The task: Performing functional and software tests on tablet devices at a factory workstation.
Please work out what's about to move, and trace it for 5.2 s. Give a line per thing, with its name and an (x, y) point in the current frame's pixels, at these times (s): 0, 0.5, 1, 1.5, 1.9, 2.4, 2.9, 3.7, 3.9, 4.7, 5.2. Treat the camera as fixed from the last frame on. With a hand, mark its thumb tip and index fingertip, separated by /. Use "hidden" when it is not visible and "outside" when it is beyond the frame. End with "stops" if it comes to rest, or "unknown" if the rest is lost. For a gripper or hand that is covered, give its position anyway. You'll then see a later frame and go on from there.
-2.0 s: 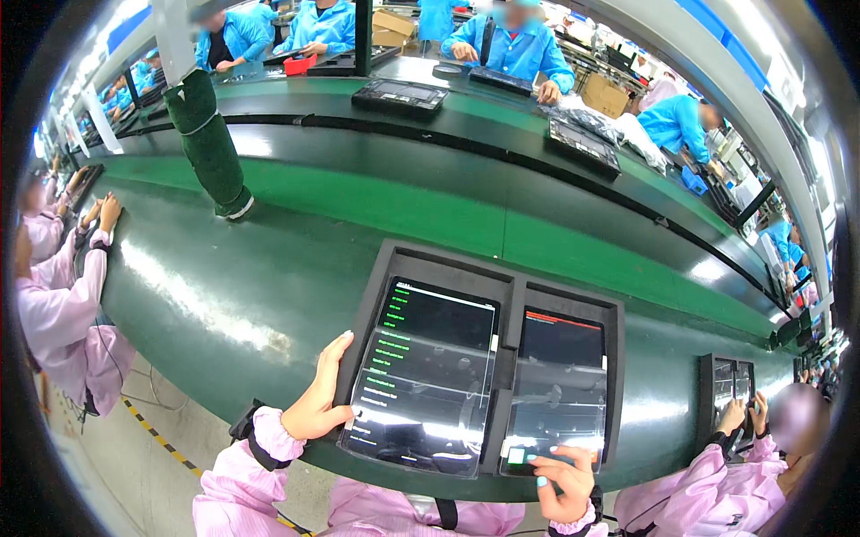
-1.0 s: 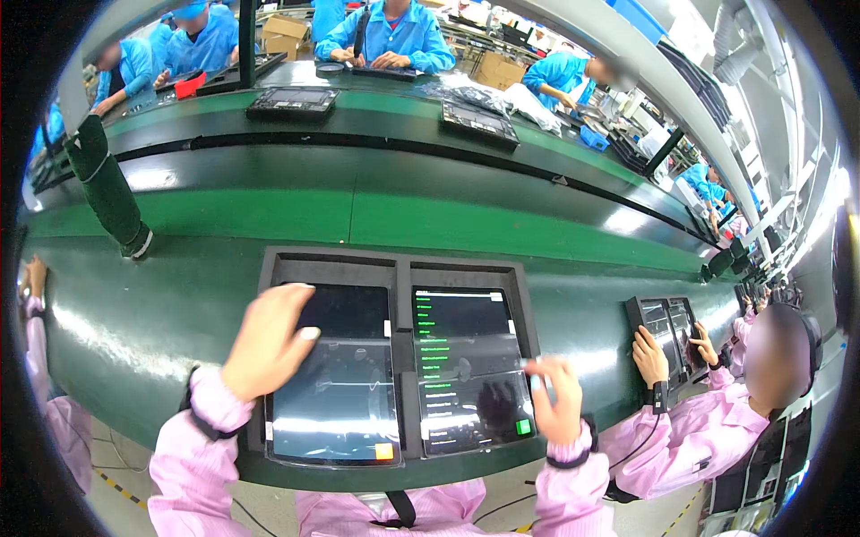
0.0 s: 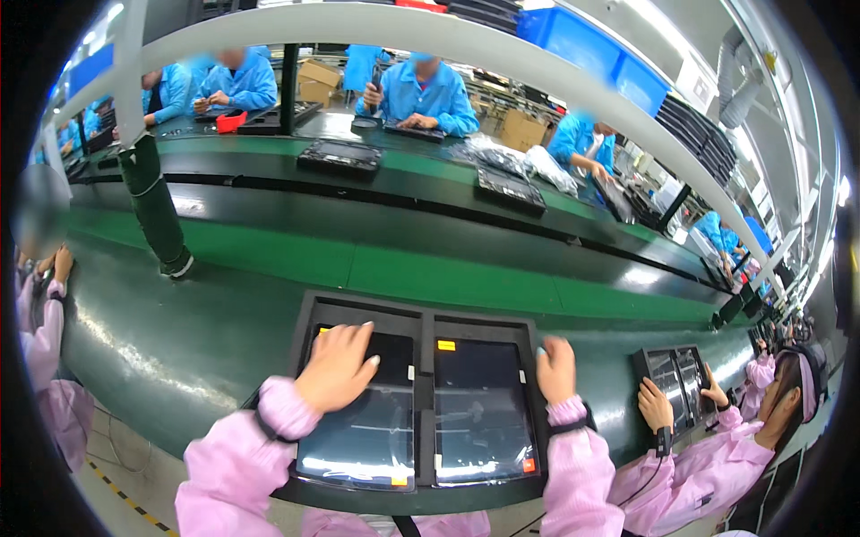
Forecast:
black foam tray holding two tablets: (422, 407) (298, 400) (112, 348) (74, 289) stops
left hand: (370, 360)/(366, 324) (167, 440)/(156, 412) (178, 440)/(146, 424) (272, 339)/(272, 340) (249, 301)/(259, 305) (354, 375)/(346, 376) (346, 367)/(340, 367) (341, 361)/(334, 363) (344, 360)/(337, 363) (350, 350)/(344, 352) (348, 349)/(341, 351)
right hand: (540, 353)/(545, 343) (436, 419)/(462, 430) (298, 493)/(288, 493) (422, 392)/(419, 392) (432, 371)/(431, 375) (498, 362)/(495, 363) (498, 366)/(493, 365) (495, 364)/(491, 364) (496, 366)/(493, 367) (501, 355)/(499, 356) (523, 345)/(525, 335)

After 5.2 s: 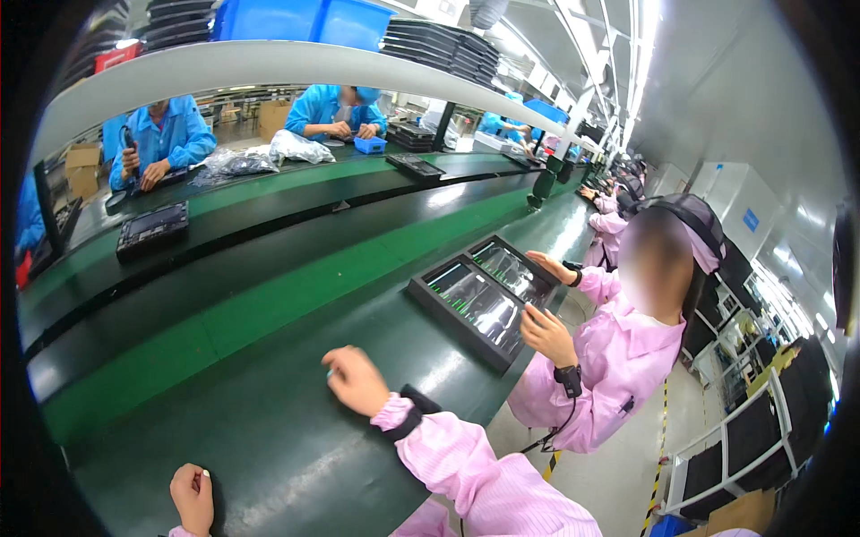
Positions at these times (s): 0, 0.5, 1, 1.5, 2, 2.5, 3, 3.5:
black foam tray holding two tablets: (486, 298) (429, 332) (374, 394) (288, 517) (290, 503) stops
left hand: (201, 476)/(198, 482) (206, 479)/(204, 483) (202, 477)/(199, 471) outside outside outside outside outside
right hand: (334, 372)/(329, 362) (386, 379)/(397, 363) (298, 443)/(304, 428) (369, 501)/(345, 471) (430, 429)/(423, 405) (418, 453)/(424, 423) (382, 493)/(373, 467) (382, 477)/(377, 458)

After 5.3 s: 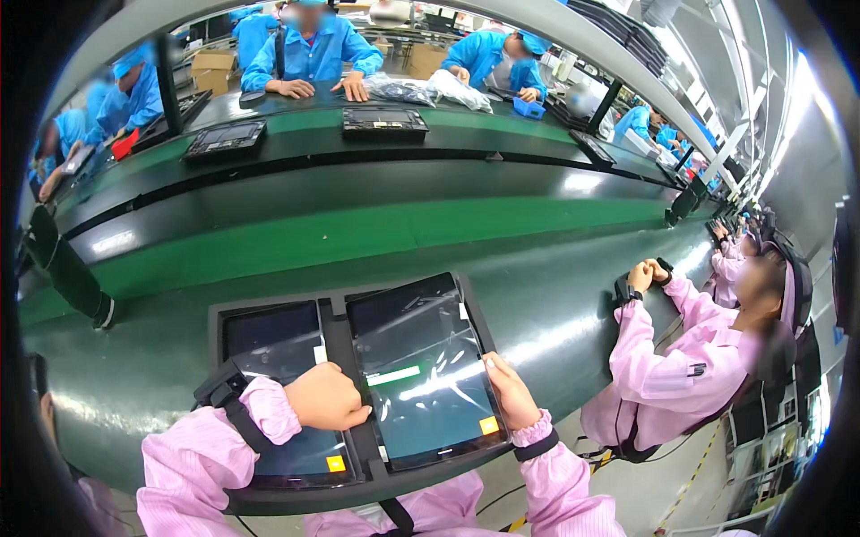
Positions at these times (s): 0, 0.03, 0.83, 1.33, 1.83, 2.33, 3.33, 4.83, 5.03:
black tablet with wrinkled screen film: (423, 369) (424, 370) (422, 368) (429, 376) (443, 405) (420, 410) stops
black tablet with screen film: (285, 389) (285, 389) (290, 414) (285, 415) stops
left hand: (365, 414)/(337, 410) (365, 414)/(336, 410) (378, 420)/(347, 422) (257, 353)/(260, 342) (258, 345)/(258, 331) (260, 346)/(255, 332) (293, 345)/(298, 328) (248, 483)/(234, 448) (263, 509)/(225, 468)
right hand: (489, 360)/(474, 365) (490, 360)/(475, 365) (477, 336)/(457, 351) (491, 343)/(468, 354) (504, 376)/(485, 382) (446, 325)/(444, 328) (434, 319)/(427, 318) (483, 404)/(471, 398) (487, 404)/(476, 399)

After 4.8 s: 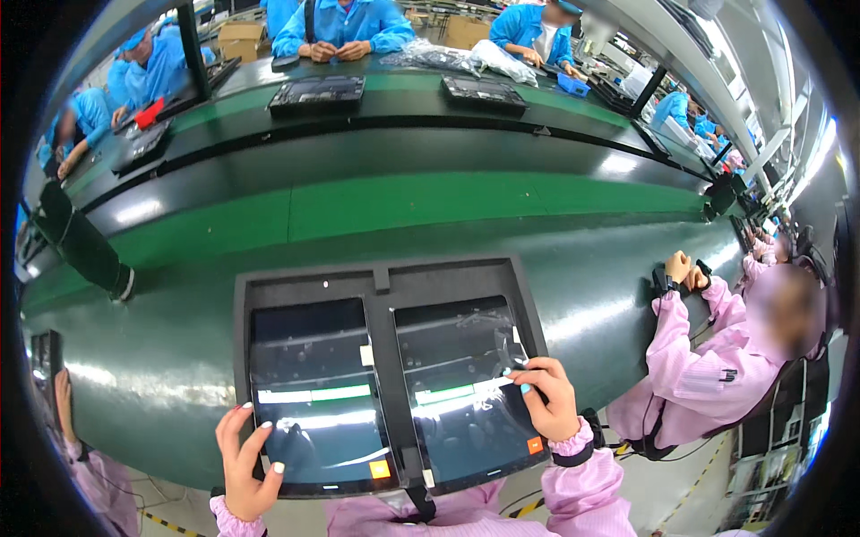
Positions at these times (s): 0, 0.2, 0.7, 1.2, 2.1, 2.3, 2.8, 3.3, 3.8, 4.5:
black tablet with wrinkled screen film: (468, 389) (468, 389) (470, 394) (468, 396) (465, 387) (462, 381) (459, 369) stops
black tablet with screen film: (320, 396) (320, 396) (317, 399) (313, 400) (311, 397) (309, 390) (307, 381) (310, 380) (313, 382) (317, 382)
left hand: (280, 466)/(266, 429) (293, 492)/(255, 449) (312, 496)/(256, 441) (309, 490)/(255, 434) (363, 490)/(346, 459) (362, 489)/(346, 459) (360, 482)/(343, 455) (358, 485)/(336, 464) (359, 481)/(334, 458) (356, 476)/(334, 452)
right hand: (529, 388)/(518, 381) (533, 388)/(524, 383) (483, 480)/(494, 444) (452, 485)/(459, 450) (490, 474)/(505, 437) (488, 471)/(503, 434) (486, 464)/(503, 420) (499, 455)/(520, 405) (500, 456)/(522, 404) (538, 431)/(523, 436)

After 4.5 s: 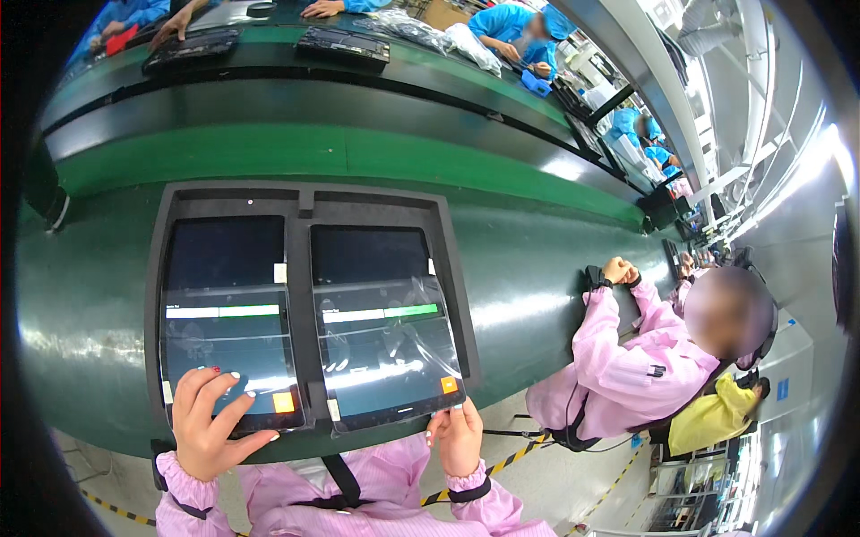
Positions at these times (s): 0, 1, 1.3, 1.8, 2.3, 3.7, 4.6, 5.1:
left hand: (266, 435)/(242, 404) (177, 411)/(140, 352) (174, 414)/(140, 354) (168, 348)/(141, 287) (156, 361)/(134, 297) (142, 335)/(132, 298) (122, 330)/(131, 317) (180, 398)/(146, 318)
right hand: (458, 403)/(442, 408) (382, 444)/(384, 405) (379, 448)/(375, 419) (481, 304)/(481, 279) (478, 313)/(480, 286) (485, 327)/(459, 321) (456, 329)/(465, 300) (462, 317)/(470, 288)

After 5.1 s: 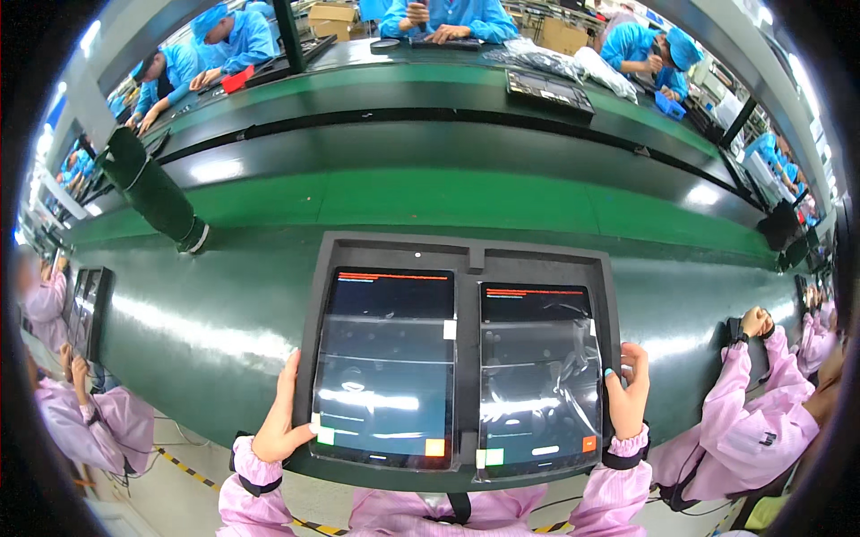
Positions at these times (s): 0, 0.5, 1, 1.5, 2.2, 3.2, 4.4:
black foam tray holding two tablets: (468, 353) (468, 353) (468, 353) (468, 353) (468, 353) (468, 353) (151, 346)
left hand: (321, 429)/(294, 354) (315, 390)/(291, 324) (320, 380)/(303, 320) (323, 410)/(301, 325) (324, 342)/(306, 281) (447, 285)/(443, 272) (177, 397)/(162, 382)
right hand: (611, 375)/(622, 347) (609, 409)/(608, 395) (517, 474)/(510, 470) (567, 460)/(559, 454) (550, 459)/(543, 449) (573, 293)/(571, 283) (273, 435)/(253, 407)

